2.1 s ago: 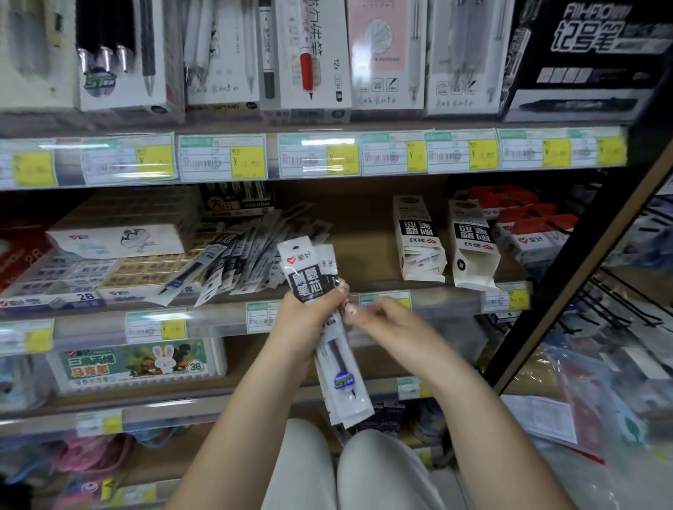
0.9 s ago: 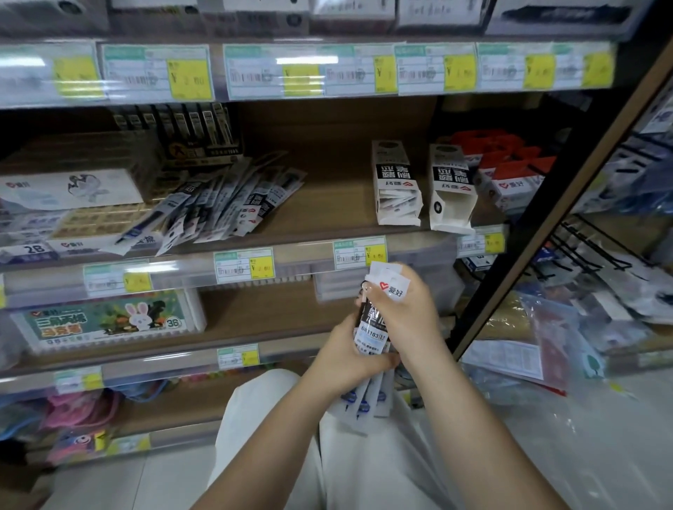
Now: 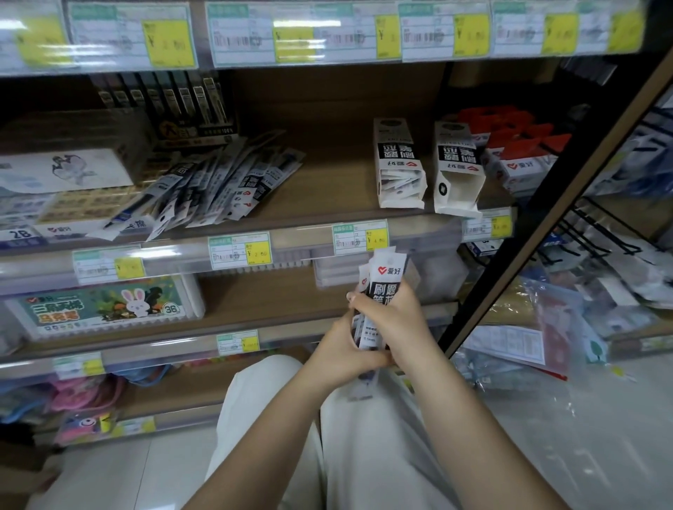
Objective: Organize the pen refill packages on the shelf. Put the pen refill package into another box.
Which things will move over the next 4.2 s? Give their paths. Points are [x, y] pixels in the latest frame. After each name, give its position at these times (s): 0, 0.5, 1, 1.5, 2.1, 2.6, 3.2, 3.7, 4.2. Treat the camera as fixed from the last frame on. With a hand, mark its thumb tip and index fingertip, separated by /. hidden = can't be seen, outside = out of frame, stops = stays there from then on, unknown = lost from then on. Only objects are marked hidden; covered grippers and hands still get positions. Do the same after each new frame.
bunch of pen refill packets: [373, 319] [370, 318] [370, 307] [391, 281] [558, 151] [604, 143] [628, 126] [539, 151] [481, 207]
white and black pen refill box: [397, 163] [397, 163] [397, 163] [397, 163] [398, 160] [380, 162] [328, 225] [364, 338] [365, 334]
left hand: [386, 355]/[389, 324] [388, 350]/[385, 325] [381, 329]/[392, 308] [399, 321]/[405, 315] [393, 169]/[383, 141] [351, 165]/[358, 141] [245, 191]/[284, 176] [360, 270]/[365, 272] [355, 259]/[387, 273]
right hand: [347, 291]/[357, 272] [344, 281]/[350, 265] [335, 287]/[371, 249] [367, 253]/[362, 231] [515, 120]/[517, 123] [562, 107]/[645, 60] [583, 78]/[637, 44] [487, 118]/[491, 122] [433, 178]/[432, 175]

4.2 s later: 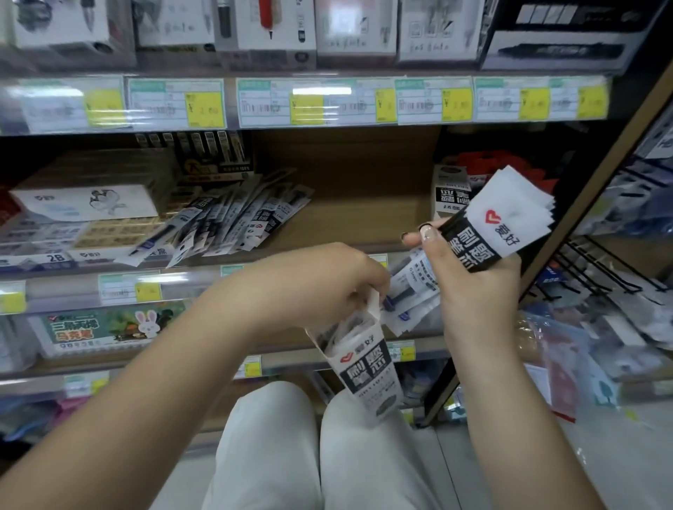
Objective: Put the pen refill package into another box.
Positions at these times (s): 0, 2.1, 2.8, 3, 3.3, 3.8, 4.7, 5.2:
bunch of pen refill packets: [465, 250] hidden [442, 248] [410, 266] [419, 237] [415, 238] [405, 257] [383, 270]
white and black pen refill box: [363, 363] hidden [371, 378] [372, 384] stops

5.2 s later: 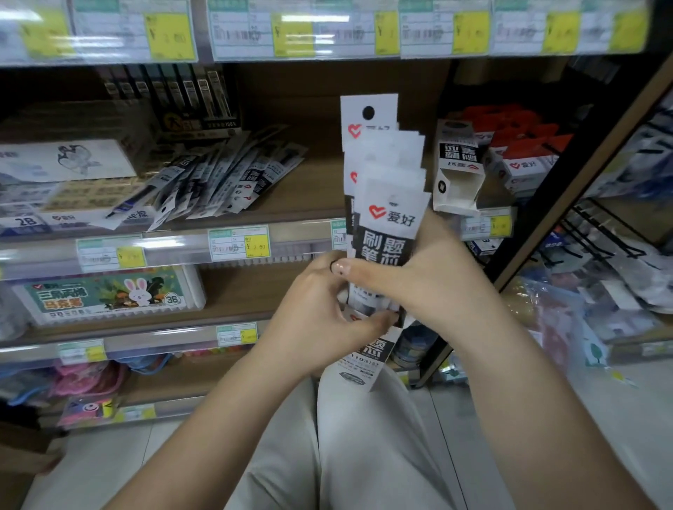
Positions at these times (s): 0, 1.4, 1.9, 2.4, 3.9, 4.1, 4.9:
bunch of pen refill packets: [381, 229] [378, 278] [378, 280] [371, 292] [378, 302] [380, 299] [376, 311]
left hand: [391, 312]/[385, 303] [393, 319]/[385, 283] [393, 319]/[388, 291] [392, 326]/[389, 289] [385, 327]/[376, 293] [386, 326]/[380, 295] [383, 333]/[372, 304]
right hand: [331, 263]/[349, 206] [368, 275]/[371, 256] [361, 302]/[363, 264] [366, 306]/[367, 291] [361, 286]/[367, 296] [366, 274]/[356, 282] [380, 288]/[373, 297]

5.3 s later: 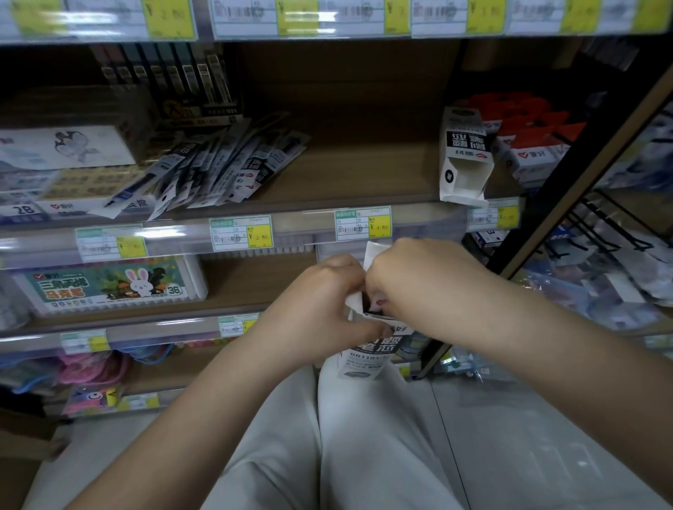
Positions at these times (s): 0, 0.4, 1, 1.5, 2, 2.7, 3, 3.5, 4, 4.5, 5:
bunch of pen refill packets: [375, 304] [380, 297] [368, 281] [369, 290] [376, 281] [371, 281] [377, 274] [372, 282] [372, 286] [364, 285] [355, 278]
white and black pen refill box: [372, 344] [370, 338] [368, 330] [366, 335] [370, 335] [369, 335] [383, 328] [355, 330] [355, 328] [351, 332] [353, 314]
left hand: [391, 326]/[376, 300] [389, 322]/[376, 293] [375, 303]/[364, 278] [377, 307]/[361, 283] [381, 304]/[367, 279] [376, 307]/[364, 280] [376, 307]/[362, 282] [366, 308]/[355, 281] [364, 306]/[355, 276] [364, 307]/[355, 279] [350, 291]/[338, 266]
right hand: [382, 288]/[365, 283] [378, 282]/[381, 300] [378, 270]/[392, 284] [384, 277]/[382, 298] [375, 270]/[379, 282] [360, 279]/[368, 284] [369, 268]/[379, 272] [366, 271]/[379, 279] [358, 277]/[372, 275] [354, 282]/[359, 283] [357, 281]/[364, 195]

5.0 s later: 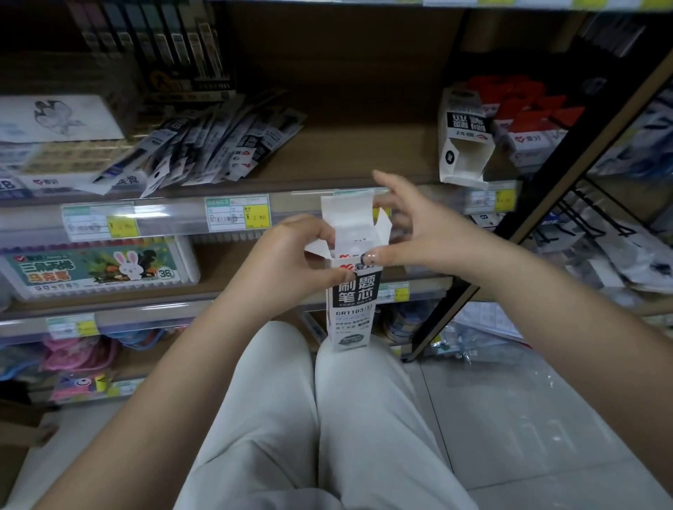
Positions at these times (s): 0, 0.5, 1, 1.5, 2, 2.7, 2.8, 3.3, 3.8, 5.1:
bunch of pen refill packets: [355, 258] [346, 251] hidden hidden hidden hidden hidden [347, 230] hidden hidden
left hand: [351, 272]/[338, 247] [335, 230]/[335, 234] [314, 253]/[319, 247] [333, 244]/[350, 248] [330, 244]/[348, 253] [341, 260]/[354, 249] [340, 263]/[351, 253] [341, 224]/[354, 217] [350, 230]/[346, 233] [350, 229]/[353, 226]
right hand: [358, 261]/[364, 175] [338, 289]/[334, 254] [337, 291]/[339, 256] [332, 290]/[334, 253] [334, 282]/[334, 245] [339, 277]/[340, 247] [339, 275]/[340, 245] [342, 268]/[343, 241] [340, 271]/[339, 244] [346, 267]/[348, 239]

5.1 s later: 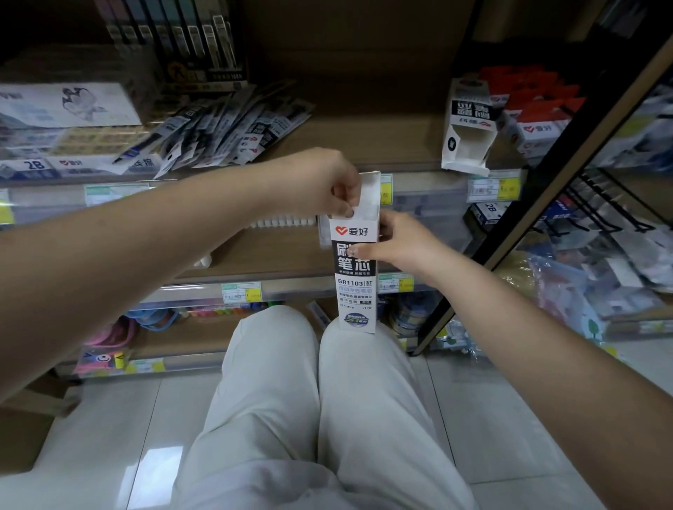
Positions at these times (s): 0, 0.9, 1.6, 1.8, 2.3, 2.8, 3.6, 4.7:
left hand: [351, 212]/[353, 209] [354, 231]/[358, 214] [329, 235]/[337, 227] [327, 232]/[335, 228] [341, 206]/[360, 210] [345, 203]/[353, 192] [356, 210]/[365, 210] [344, 209]/[350, 194]
right hand: [347, 251]/[350, 224] [345, 249]/[348, 223] [331, 251]/[334, 226] [331, 250]/[334, 226] [344, 248]/[347, 223] [354, 244]/[354, 220] [374, 209]/[366, 195] [371, 209]/[361, 197]

